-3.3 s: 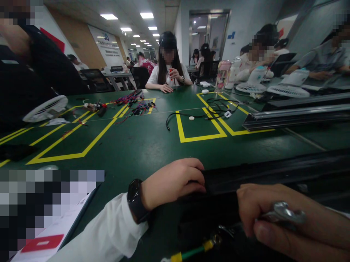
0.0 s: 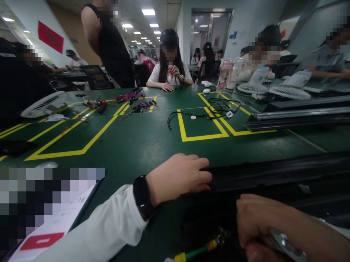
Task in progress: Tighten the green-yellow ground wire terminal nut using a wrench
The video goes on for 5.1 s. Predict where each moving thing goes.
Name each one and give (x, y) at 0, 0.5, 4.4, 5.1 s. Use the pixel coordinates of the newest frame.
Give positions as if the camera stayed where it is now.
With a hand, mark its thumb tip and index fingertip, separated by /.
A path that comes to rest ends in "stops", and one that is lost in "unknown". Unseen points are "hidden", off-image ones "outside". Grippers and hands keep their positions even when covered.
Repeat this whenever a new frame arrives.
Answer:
silver open-end wrench: (276, 241) (276, 242) (280, 248) (273, 254)
left hand: (208, 188)/(200, 183) (208, 190)/(201, 188) (188, 255)/(167, 243) unknown
right hand: (199, 247)/(212, 225) (239, 245)/(249, 255) (240, 261)/outside outside

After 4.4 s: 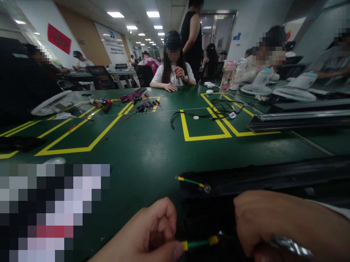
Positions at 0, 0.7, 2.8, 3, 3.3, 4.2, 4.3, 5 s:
silver open-end wrench: (282, 244) (275, 251) hidden hidden hidden (235, 169) (234, 168) (234, 175)
long black metal panel: (268, 202) (268, 202) (268, 202) (268, 202) (279, 202) (253, 189) (249, 187) (245, 190)
green-yellow ground wire: (192, 183) (192, 183) (192, 183) (192, 183) (192, 183) (192, 185) (192, 187) (193, 190)
green-yellow ground wire: (198, 244) hidden hidden hidden (204, 238) hidden hidden hidden
right hand: (242, 255)/(248, 261) outside unknown

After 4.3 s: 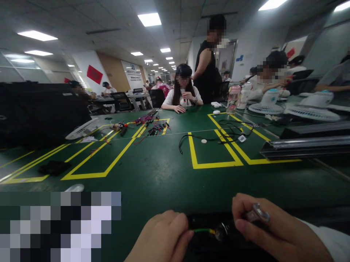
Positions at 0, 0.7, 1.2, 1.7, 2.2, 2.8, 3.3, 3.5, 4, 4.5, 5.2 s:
silver open-end wrench: (247, 217) (249, 224) (249, 229) (248, 228) (243, 222) (252, 227) (252, 234) (252, 237) (249, 238) (246, 228) (252, 234)
left hand: (181, 234)/(184, 246) (184, 236)/(183, 246) (183, 237)/(183, 249) (182, 236)/(184, 248) (182, 235)/(182, 250) (184, 237)/(185, 251) (183, 235)/(184, 249) (184, 236)/(186, 248) (184, 236)/(185, 251) (185, 227)/(182, 249) (184, 230)/(178, 252)

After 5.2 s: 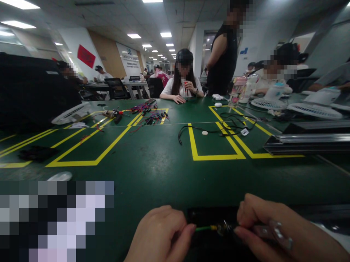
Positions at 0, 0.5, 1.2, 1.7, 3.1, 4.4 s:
silver open-end wrench: (260, 231) (260, 236) (265, 243) (260, 226) (258, 231) (259, 235)
right hand: (240, 223)/(247, 238) (241, 225)/(246, 239) (241, 235)/(246, 245) (239, 221)/(249, 234) (240, 228)/(248, 240) (238, 227)/(243, 242)

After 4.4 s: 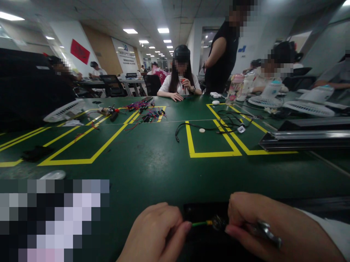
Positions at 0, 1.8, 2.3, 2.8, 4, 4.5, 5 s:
silver open-end wrench: (253, 229) (254, 199) (256, 213) (257, 225) (255, 222) (253, 226) (251, 225)
right hand: (233, 221)/(237, 235) (234, 201)/(241, 210) unknown

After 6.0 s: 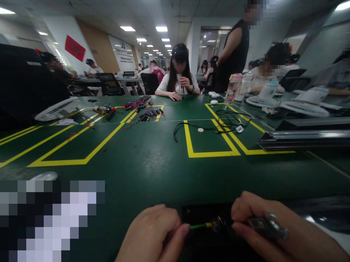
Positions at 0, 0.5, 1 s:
silver open-end wrench: (254, 223) (257, 231) (257, 230)
right hand: (235, 219)/(239, 232) (236, 227)/(240, 242) (236, 228)/(241, 241)

